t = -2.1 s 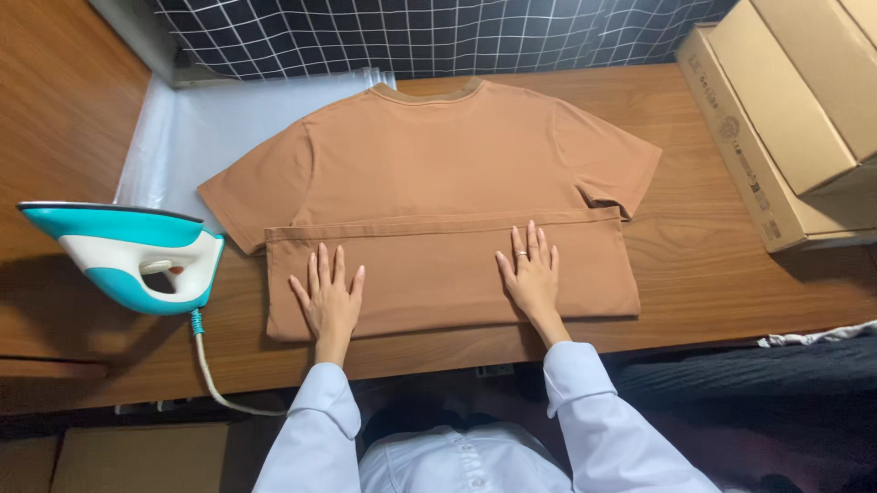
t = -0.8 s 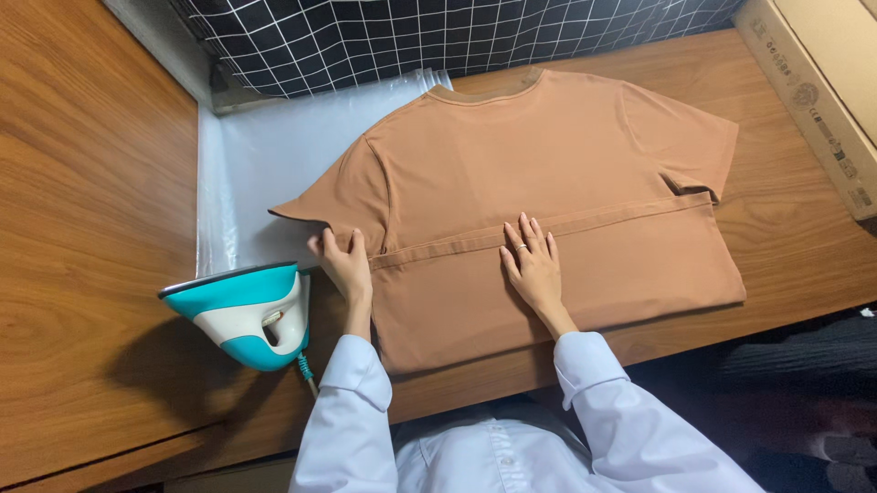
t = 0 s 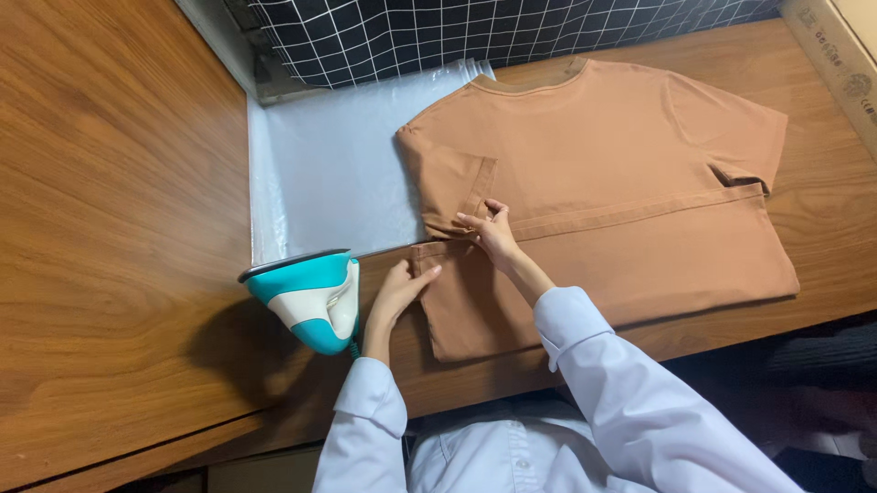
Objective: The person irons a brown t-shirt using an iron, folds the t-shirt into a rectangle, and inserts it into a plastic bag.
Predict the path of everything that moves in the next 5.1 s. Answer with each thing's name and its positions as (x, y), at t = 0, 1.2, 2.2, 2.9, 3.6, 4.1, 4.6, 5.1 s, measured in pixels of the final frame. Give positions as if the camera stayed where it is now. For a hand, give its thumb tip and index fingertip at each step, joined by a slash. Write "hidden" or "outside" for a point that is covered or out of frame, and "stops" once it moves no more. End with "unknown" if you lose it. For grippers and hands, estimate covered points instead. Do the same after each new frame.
brown t-shirt: (589, 205) (630, 191) (633, 189) (625, 186) (634, 187) (626, 191) stops
left hand: (451, 266)/(426, 266) (620, 248)/(606, 242) (615, 221)/(590, 217) (599, 215)/(569, 205) (562, 141)/(533, 129) (483, 142)/(475, 146) (558, 118)/(537, 104) (516, 89)/(485, 78)
right hand: (457, 216)/(487, 203) (620, 156)/(621, 127) (635, 182)/(642, 148) (634, 173)/(632, 156) (649, 153)/(654, 146) (644, 141)/(659, 124) (641, 145)/(642, 138) (642, 144)/(640, 138)

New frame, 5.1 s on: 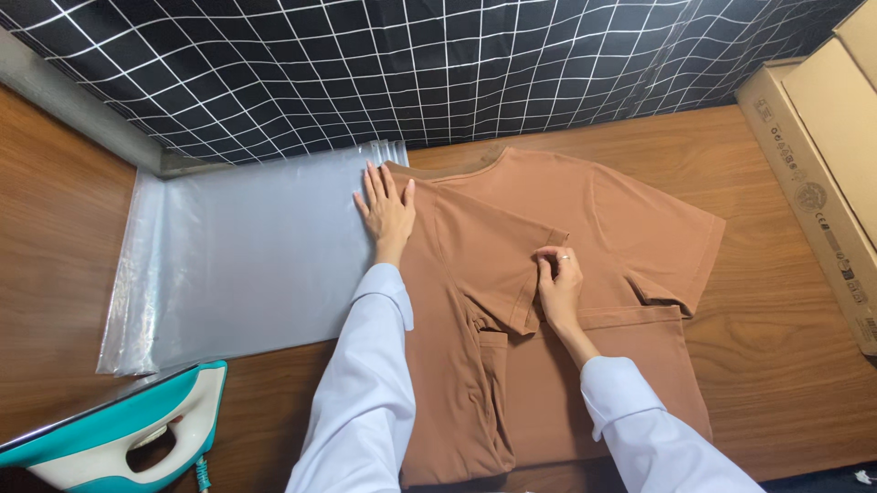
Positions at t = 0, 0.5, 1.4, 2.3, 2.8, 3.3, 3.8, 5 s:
brown t-shirt: (541, 301) (533, 297) (537, 306) (536, 307) (539, 307) (541, 313) (541, 326) (522, 320)
left hand: (413, 184)/(385, 168) (402, 231)/(381, 213) (458, 271)/(455, 257) (480, 268)/(476, 247) (483, 240)/(464, 214) (522, 315)/(493, 282) (514, 382)/(493, 342) (666, 340)/(613, 323)
right hand: (541, 259)/(538, 255) (540, 259)/(537, 253) (487, 300)/(498, 266) (467, 320)/(472, 295) (494, 362)/(480, 342) (522, 364)/(519, 347) (540, 369)/(531, 351) (623, 382)/(611, 364)

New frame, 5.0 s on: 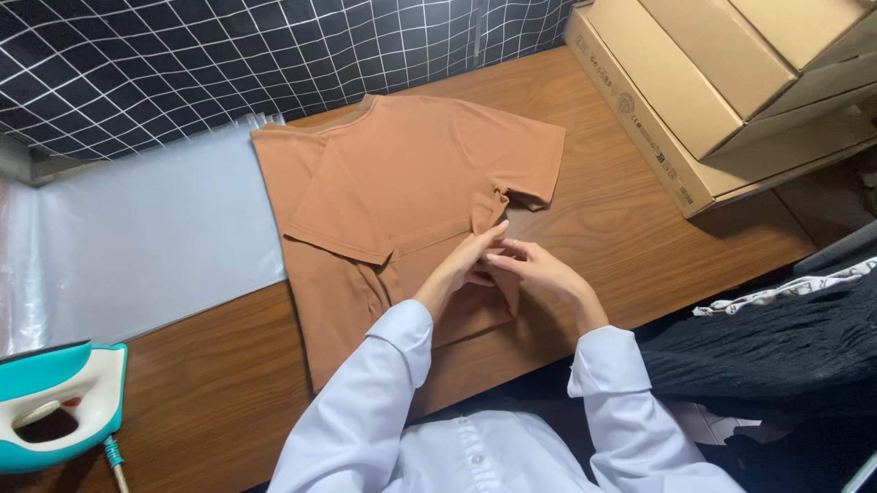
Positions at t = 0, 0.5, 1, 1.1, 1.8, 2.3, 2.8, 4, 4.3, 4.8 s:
brown t-shirt: (397, 233) (399, 233) (390, 228) (388, 227) (363, 240) (362, 242) (361, 241) (365, 248) stops
left hand: (511, 219)/(487, 230) (492, 225)/(477, 216) (464, 221)/(449, 214) (445, 228)/(426, 221) (397, 271)/(387, 287) (392, 281)/(376, 285) (416, 306)/(395, 280) (456, 296)/(439, 269) (457, 297)/(437, 269) (440, 282)/(424, 264)
right hand: (480, 258)/(474, 251) (522, 191)/(512, 184) (503, 132)/(487, 130) (474, 124)/(457, 123) (404, 239)/(403, 216) (390, 334)/(384, 287) (455, 304)/(450, 276) (489, 335)/(491, 327) (478, 315)/(483, 301) (447, 286)/(453, 263)

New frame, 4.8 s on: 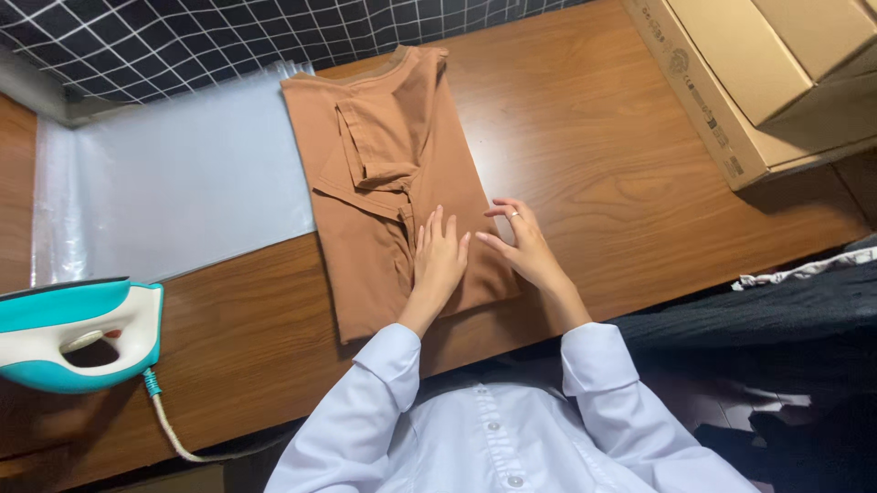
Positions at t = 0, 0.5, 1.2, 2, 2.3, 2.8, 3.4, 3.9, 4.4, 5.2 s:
left hand: (469, 237)/(454, 218) (374, 174)/(355, 176) (391, 197)/(389, 201) (348, 154)/(340, 152) (350, 176)/(344, 185) (342, 176)/(341, 183) (349, 175)/(322, 165) (448, 141)/(417, 112) (408, 121)/(409, 121) (413, 143)/(397, 128)
right hand: (479, 238)/(487, 215) (441, 199)/(447, 185) (427, 174)/(447, 164) (401, 123)/(404, 106) (400, 91)/(400, 72) (413, 70)/(419, 46) (403, 105)/(420, 70) (412, 139)/(406, 116) (425, 108)/(424, 96) (414, 138)/(401, 123)

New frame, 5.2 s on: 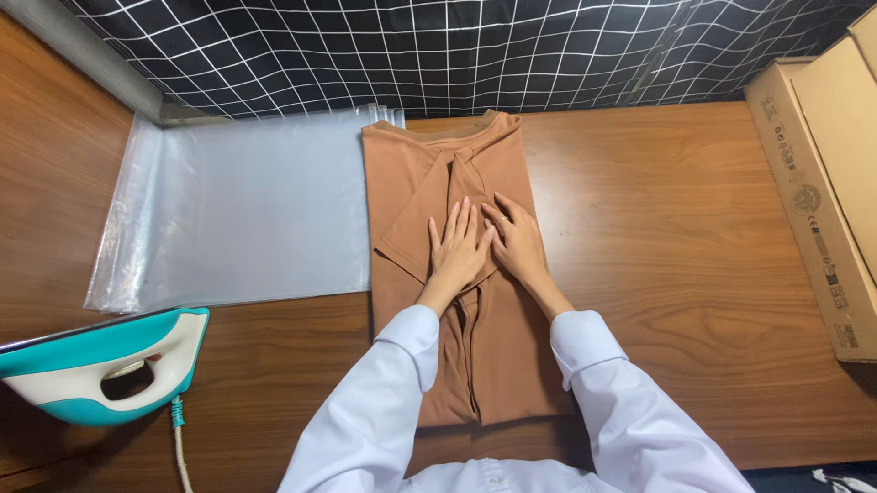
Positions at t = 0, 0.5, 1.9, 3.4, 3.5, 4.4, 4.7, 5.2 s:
brown t-shirt: (462, 263) (461, 264) (461, 287) (466, 259) stops
left hand: (491, 232)/(476, 208) (480, 199)/(464, 178) (369, 333)/(401, 328) (423, 249)/(412, 226) (449, 268)/(447, 240) (443, 236)/(423, 198) (379, 188)/(378, 186) (380, 186)/(374, 187)
right hand: (492, 225)/(482, 206) (486, 223)/(483, 204) (555, 339)/(531, 328) (509, 257)/(518, 238) (474, 282)/(476, 255) (494, 227)/(504, 197) (499, 221)/(513, 192) (495, 214)/(521, 173)

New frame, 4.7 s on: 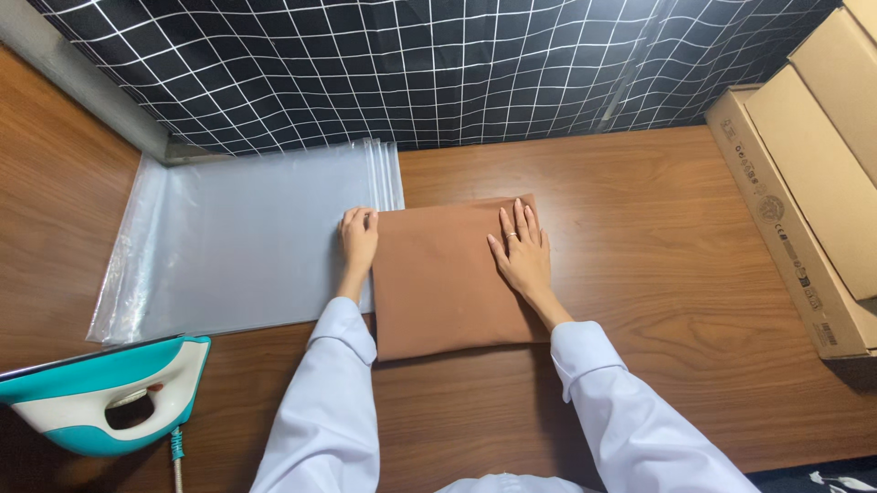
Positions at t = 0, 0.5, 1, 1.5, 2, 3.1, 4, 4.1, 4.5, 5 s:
brown t-shirt: (456, 277) (461, 275) (462, 276) (504, 270) (541, 261) (531, 272) stops
clear plastic bag: (249, 240) (249, 240) (249, 240) (249, 240) (265, 237) (333, 260) (312, 281) (311, 283) (316, 284) (370, 321)
left hand: (375, 215)/(375, 213) (376, 213)/(371, 215) (368, 227)/(364, 248) (412, 223)/(409, 212) (383, 259)/(369, 247) (454, 252)/(457, 255) (431, 268)/(422, 249) (459, 290)/(460, 280) (453, 292)/(448, 291) (313, 237)/(309, 245)
right hand: (491, 239)/(501, 211) (486, 233)/(508, 195) (529, 223)/(539, 219) (585, 235)/(585, 247) (614, 267)/(651, 262) (456, 271)/(455, 257) (443, 290)/(459, 271) (451, 288)/(463, 277) (457, 295)/(462, 296) (548, 295)/(553, 301)

